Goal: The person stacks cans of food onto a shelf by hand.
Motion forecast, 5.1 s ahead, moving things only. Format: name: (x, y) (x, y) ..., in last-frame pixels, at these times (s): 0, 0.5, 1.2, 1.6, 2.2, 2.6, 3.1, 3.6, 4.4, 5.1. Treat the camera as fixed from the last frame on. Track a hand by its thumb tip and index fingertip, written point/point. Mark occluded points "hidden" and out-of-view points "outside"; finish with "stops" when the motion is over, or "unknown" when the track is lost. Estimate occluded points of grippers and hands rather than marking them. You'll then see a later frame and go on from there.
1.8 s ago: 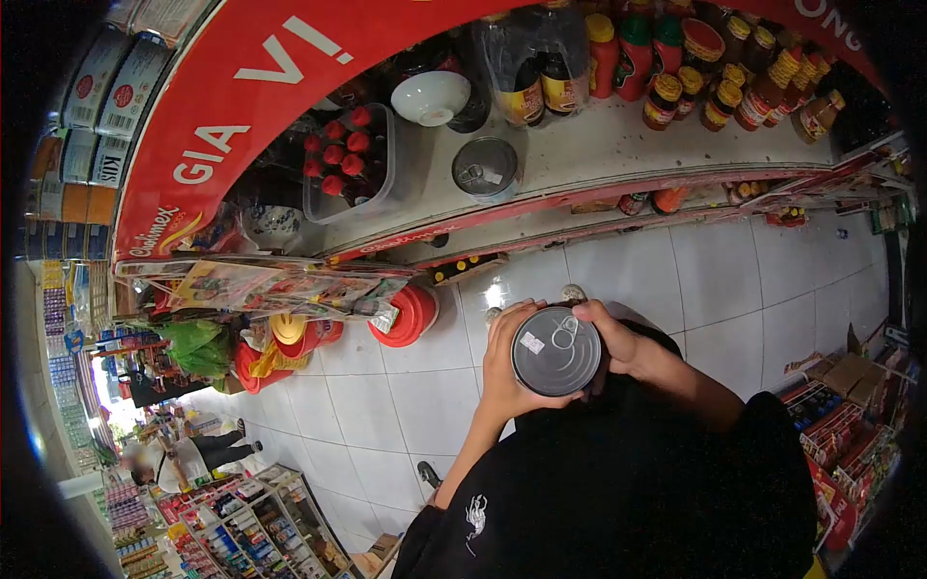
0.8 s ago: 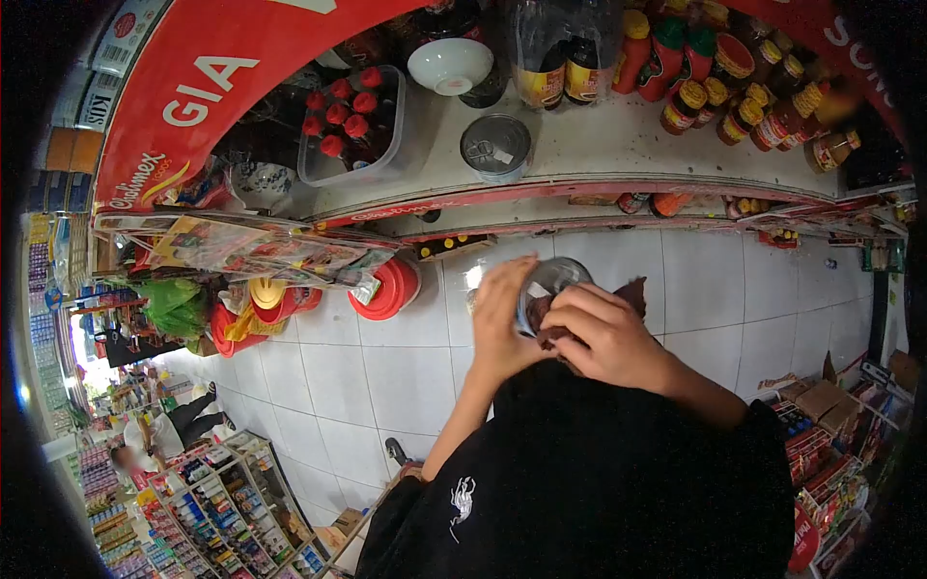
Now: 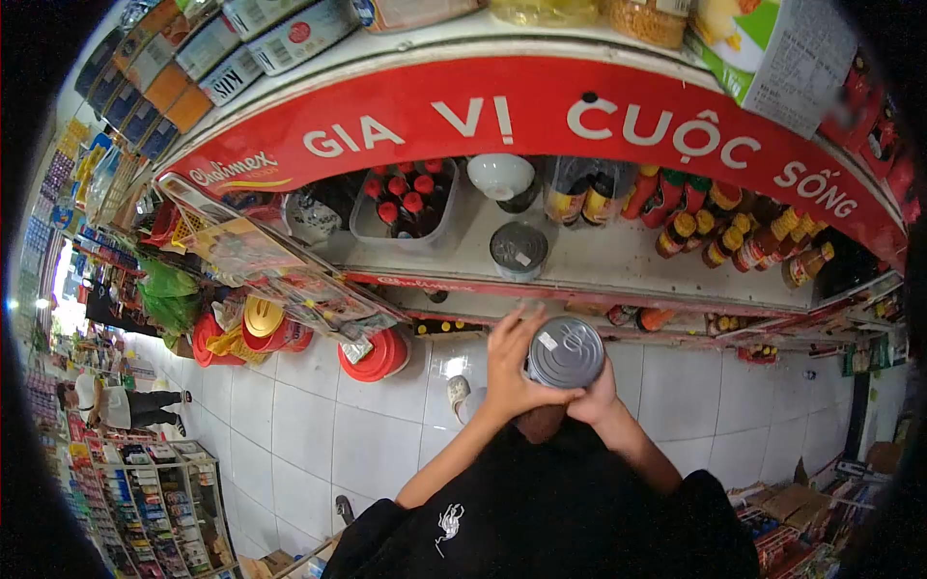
light blue can with dark pull-tab lid: (565, 355) (550, 339) (567, 374) (557, 368) (555, 374) (562, 361) (506, 369) (548, 341) (577, 251) (562, 255)
brown cleaning cloth: (542, 421) (574, 390) (579, 418) (567, 411) (580, 414) (558, 408) (551, 399) (552, 392) (601, 326) (583, 319)
left hand: (576, 388)/(545, 317) (554, 373)/(523, 303) (554, 405)/(552, 334) (550, 381)/(541, 330) (519, 347)/(575, 368) (531, 374)/(527, 341) (516, 392)/(468, 352) (530, 383)/(498, 319) (554, 306)/(528, 249) (554, 306)/(527, 249)
right hand: (592, 333)/(557, 334) (599, 343)/(578, 330) (592, 333)/(555, 349) (587, 332)/(553, 344) (573, 403)/(551, 331) (574, 355)/(560, 337) (545, 361)/(535, 352) (544, 373)/(536, 317) (560, 283)/(587, 228) (554, 287)/(568, 235)

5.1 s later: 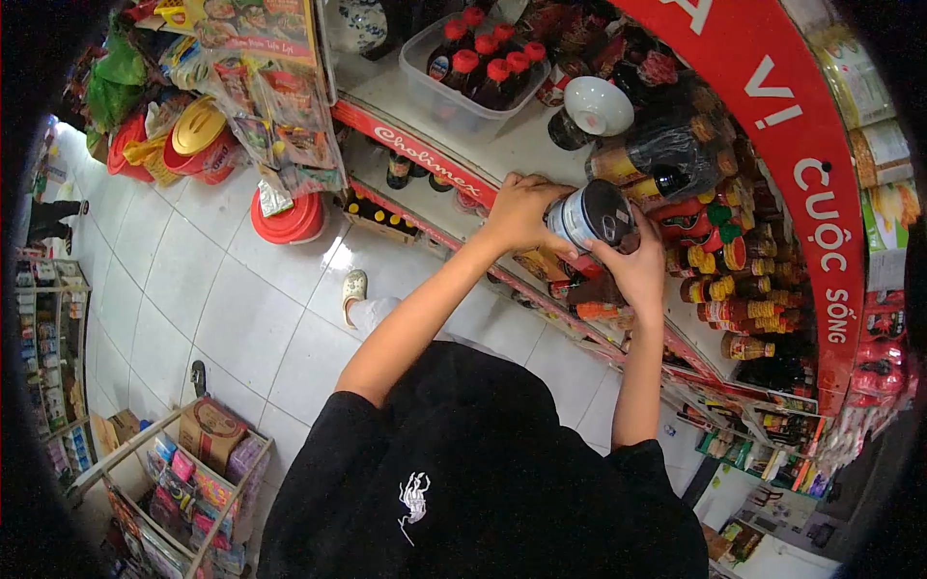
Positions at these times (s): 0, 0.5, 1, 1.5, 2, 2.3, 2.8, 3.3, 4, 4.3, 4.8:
light blue can with dark pull-tab lid: hidden hidden hidden hidden hidden hidden hidden hidden (672, 277) (630, 319) (624, 350)
brown cleaning cloth: (601, 287) (587, 287) (586, 297) (538, 350) (562, 312) (557, 325) (545, 332) (533, 329) (590, 220) (603, 366) (577, 389)
left hand: (571, 258)/(572, 189) (570, 256)/(570, 190) (583, 251)/(570, 185) (558, 247)/(572, 182) (530, 337)/(550, 313) (534, 316)/(548, 295) unknown
right hand: (593, 242)/(627, 204) (588, 239)/(627, 209) (633, 265)/(636, 254) (565, 314)/(568, 290) (565, 308)/(582, 274) (570, 335)/(576, 285) (545, 332)/(551, 323) (556, 325)/(557, 321) (693, 315)/(662, 264) (671, 332)/(655, 298) (666, 337)/(657, 310)

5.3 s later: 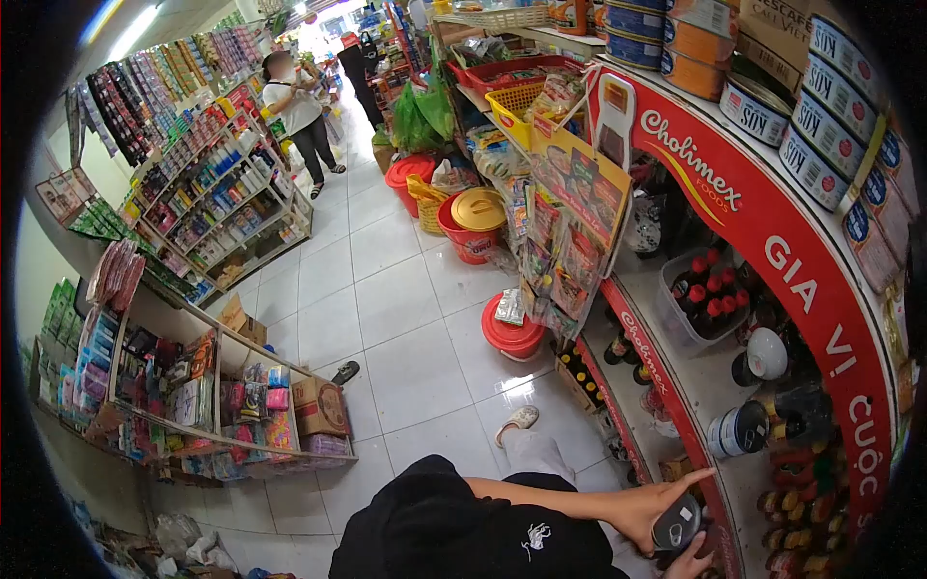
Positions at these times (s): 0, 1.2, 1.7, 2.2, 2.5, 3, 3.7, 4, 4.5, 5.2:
light blue can with dark pull-tab lid: (675, 523) (663, 531) (688, 466) (699, 519) (690, 510) (678, 496) (662, 485) (665, 489) (673, 486) (759, 453)
brown cleaning cloth: hidden (672, 507) (691, 508) (724, 535) (666, 552) (638, 539) (638, 526) (650, 530) (637, 530) (741, 502)
left hand: (647, 550)/(709, 462) (652, 534)/(708, 471) (681, 495)/(691, 409) (664, 550)/(732, 463) (653, 542)/(712, 468) (659, 524)/(680, 466) (662, 478)/(664, 467) (649, 515)/(683, 461) (663, 506)/(691, 460) (719, 455)/(729, 389)
right hand: (718, 538)/(730, 527) (668, 518)/(673, 513) (720, 500)/(709, 472) (728, 504)/(723, 477) (725, 509)/(723, 486) (697, 522)/(694, 493) (651, 512)/(661, 499) (646, 517)/(684, 486) (647, 518)/(677, 489) (741, 477)/(783, 455)

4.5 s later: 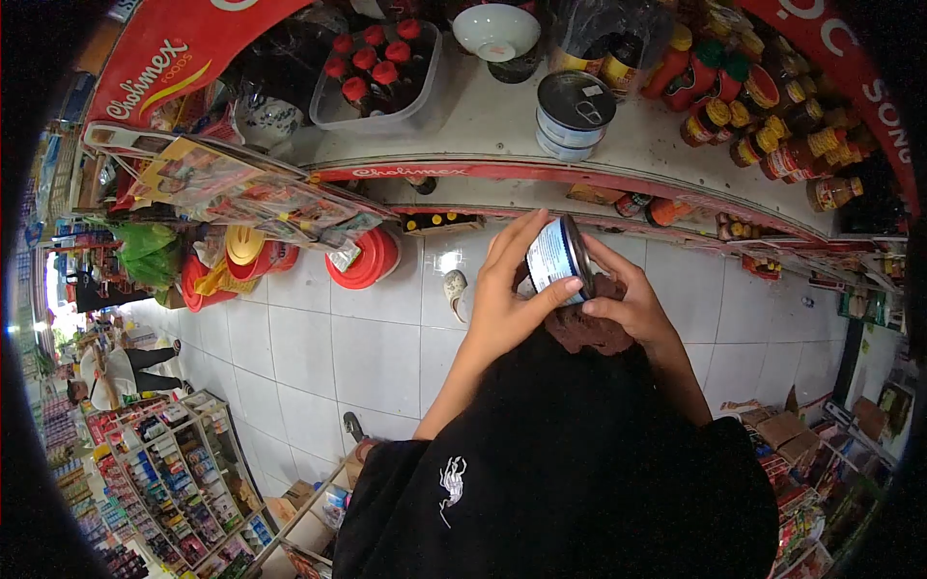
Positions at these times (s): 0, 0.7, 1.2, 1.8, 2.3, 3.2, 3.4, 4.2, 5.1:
light blue can with dark pull-tab lid: (558, 261) (621, 120) (572, 100) (570, 99) (574, 97) (583, 91) stops
light blue can with gold pull-tab lid: hidden hidden hidden hidden hidden hidden hidden (200, 252) (556, 299)
brown cleaning cloth: (591, 321) (661, 187) (621, 156) (615, 161) (613, 154) (597, 269) (578, 272) (553, 263) (584, 362)
left hand: (576, 288)/(543, 213) (583, 157)/(507, 100) (571, 174)/(523, 115) stops
right hand: (581, 309)/(581, 238) (623, 167)/(646, 91) (582, 126)/(594, 72) (562, 126)/(592, 73) (579, 131)/(620, 70) (596, 269)/(604, 262) (581, 271)/(584, 263) (596, 220)/(557, 206) (592, 261)/(535, 252)

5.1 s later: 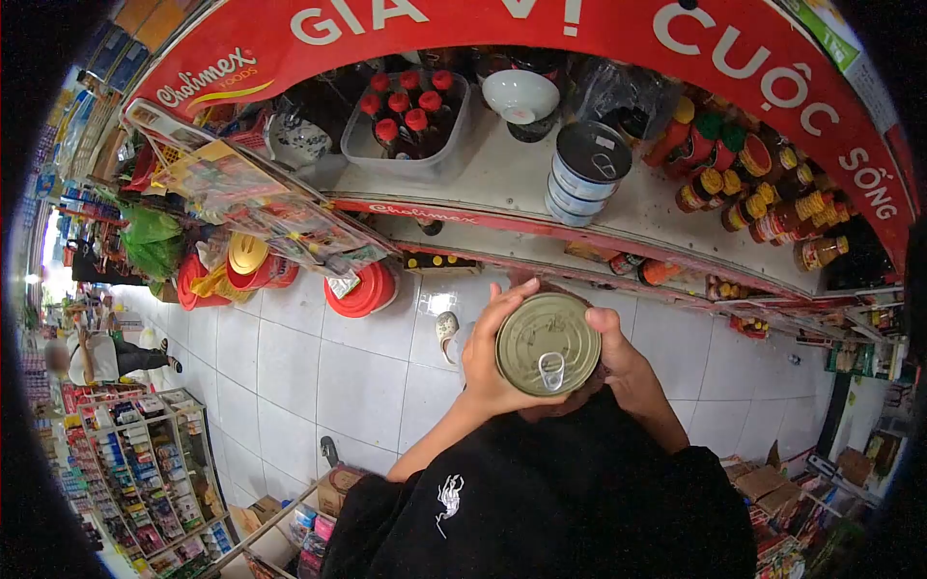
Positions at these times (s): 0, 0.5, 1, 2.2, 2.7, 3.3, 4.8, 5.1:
light blue can with gold pull-tab lid: (547, 345) (526, 342) (496, 325) (590, 356) (587, 290) (496, 291) (563, 357) (571, 338)
brown cleaning cloth: (568, 401) (560, 397) (506, 309) hidden hidden (556, 377) (602, 416) (533, 357)
left hand: (574, 388)/(514, 296) (559, 380)/(489, 295) (534, 353)/(477, 287) (597, 396)/(595, 305) (604, 342)/(540, 260) (454, 308)/(496, 248) (584, 422)/(529, 318) (579, 410)/(545, 297)
right hand: (582, 313)/(533, 302) (557, 304)/(512, 310) (513, 356)/(514, 340) unknown

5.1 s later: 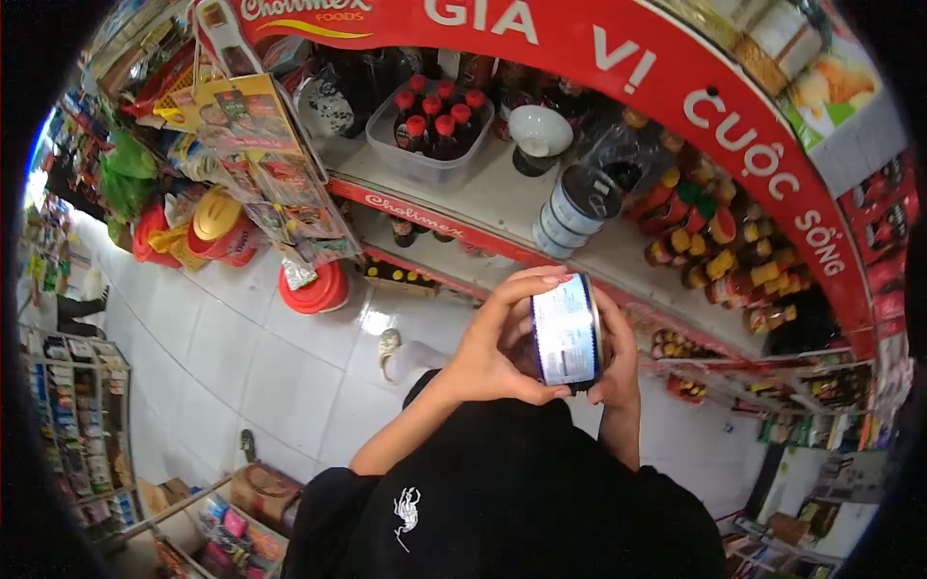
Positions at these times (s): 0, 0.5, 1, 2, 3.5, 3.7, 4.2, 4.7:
light blue can with dark pull-tab lid: (565, 224) (565, 224) (565, 224) (562, 225) (158, 44) hidden hidden outside
light blue can with dark pull-tab lid: (553, 240) (553, 240) (553, 240) (552, 240) (167, 97) hidden outside outside
light blue can with gold pull-tab lid: (566, 330) (637, 245) (599, 190) (594, 191) hidden hidden hidden hidden
brown cleaning cloth: (524, 347) (638, 313) (603, 249) (600, 251) (394, 259) (425, 275) (446, 284) (441, 283)
left hand: (563, 399)/(557, 285) (574, 252)/(546, 185) (556, 264)/(547, 192) (565, 270)/(540, 182) (162, 106)/(150, 29) unknown
right hand: (587, 403)/(584, 280) (630, 272)/(665, 228) (590, 214)/(611, 177) (583, 217)/(620, 168) (398, 235)/(432, 171) (430, 238)/(462, 191) (460, 243)/(484, 204) (452, 239)/(467, 209)

